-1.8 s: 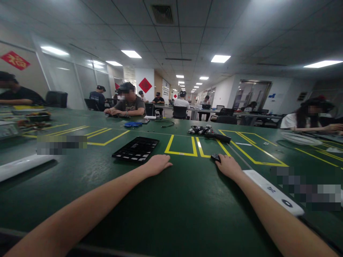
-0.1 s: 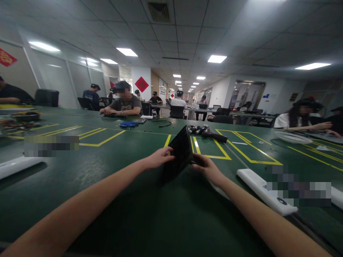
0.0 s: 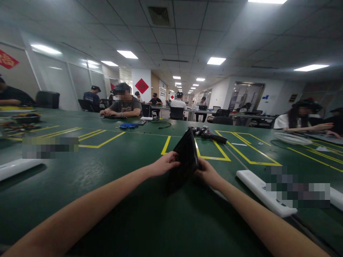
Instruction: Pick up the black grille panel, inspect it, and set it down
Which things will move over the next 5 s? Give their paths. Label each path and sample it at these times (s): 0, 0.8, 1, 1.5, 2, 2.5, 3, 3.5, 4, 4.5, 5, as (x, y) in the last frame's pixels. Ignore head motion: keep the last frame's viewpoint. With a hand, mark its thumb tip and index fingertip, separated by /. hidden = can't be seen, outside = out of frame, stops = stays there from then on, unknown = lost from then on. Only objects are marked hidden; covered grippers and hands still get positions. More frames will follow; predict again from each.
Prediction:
black grille panel: (184, 161) (188, 170) (188, 169) (186, 170) (188, 169) (188, 169) (188, 169) (163, 148) (134, 152) stops
small black plastic module: hidden hidden hidden hidden hidden hidden hidden (204, 156) (209, 161) (216, 163) (212, 159)
left hand: (180, 164)/(180, 157) (177, 162)/(174, 165) (180, 162)/(176, 165) (181, 163)/(176, 165) (180, 163)/(175, 169) (179, 165)/(179, 166) (179, 169)/(178, 163) (157, 150)/(152, 150) (141, 145)/(141, 144) (174, 168)/(178, 162) (172, 161)/(170, 163)
right hand: (191, 171)/(188, 159) (187, 172)/(181, 165) unknown

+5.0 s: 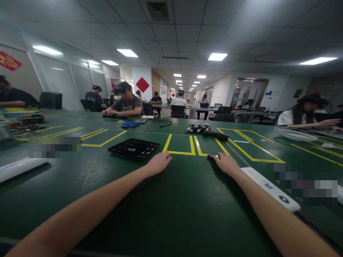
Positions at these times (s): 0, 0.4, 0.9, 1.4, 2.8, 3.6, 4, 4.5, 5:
black grille panel: (134, 148) (137, 149) (160, 146) (188, 167) stops
small black plastic module: (213, 156) (213, 156) (202, 155) hidden hidden hidden hidden hidden hidden
left hand: (172, 159)/(170, 160) (141, 146)/(133, 149) (155, 148)/(149, 150) unknown
right hand: (214, 156)/(217, 155) (212, 157)/(216, 158) (202, 160)/(200, 152) (189, 172)/(185, 160) (187, 171)/(181, 161) stops

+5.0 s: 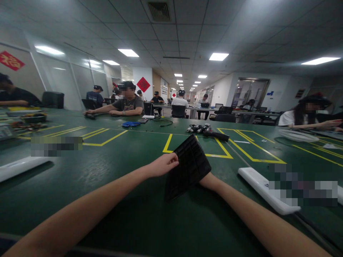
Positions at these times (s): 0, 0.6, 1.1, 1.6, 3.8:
black grille panel: (188, 167) (189, 166) (134, 144) (122, 148) hidden
left hand: (179, 164)/(177, 164) (180, 171)/(180, 163) (138, 144)/(130, 147) unknown
right hand: (186, 170)/(181, 160) (186, 171)/(181, 160) (213, 157)/(214, 152) (204, 157)/(209, 147) (215, 159)/(217, 157)

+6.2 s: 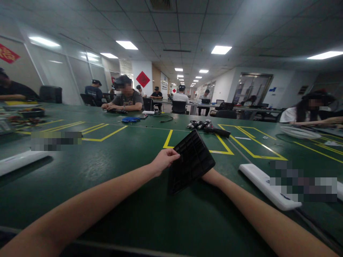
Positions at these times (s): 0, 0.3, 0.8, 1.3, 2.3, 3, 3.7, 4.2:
black grille panel: (191, 161) (190, 161) (189, 161) (192, 161) (191, 162) (138, 142) (133, 144) (133, 144)
left hand: (180, 156)/(177, 158) (180, 156)/(177, 160) (179, 157)/(177, 161) (182, 156)/(179, 161) (182, 167)/(181, 157) (139, 143)/(130, 145) (167, 156)/(173, 153) (187, 179)/(190, 167)

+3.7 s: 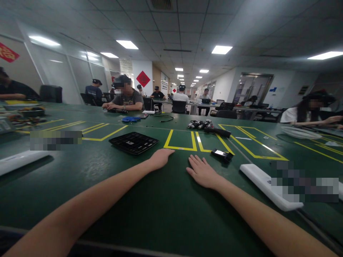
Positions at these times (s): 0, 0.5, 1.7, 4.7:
black grille panel: (134, 143) (134, 143) (137, 143) (197, 161)
left hand: (169, 155)/(176, 152) (191, 179)/(193, 167) (136, 142)/(128, 143) (185, 156)/(180, 161)
right hand: (186, 168)/(188, 158) (209, 151)/(212, 142) (216, 156)/(218, 152) (194, 165)/(187, 159)

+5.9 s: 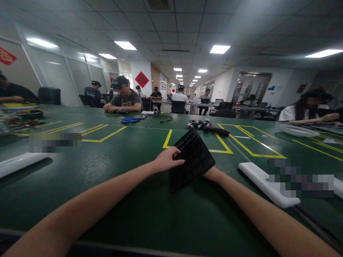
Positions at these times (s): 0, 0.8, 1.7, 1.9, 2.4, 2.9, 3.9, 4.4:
black grille panel: (192, 160) (135, 142) (133, 143) (133, 143) (133, 143) (133, 143) (170, 139) (195, 161)
small black plastic module: hidden (215, 151) (220, 153) (220, 153) (220, 153) (211, 152) (199, 147) hidden
left hand: (185, 162)/(181, 156) (137, 141)/(130, 143) (180, 158)/(179, 150) (189, 168)/(187, 156) (176, 157)/(177, 155) (160, 143)/(162, 143) (163, 144)/(160, 146) (184, 162)/(182, 156)
right hand: (188, 165)/(183, 159) (216, 153)/(219, 145) unknown

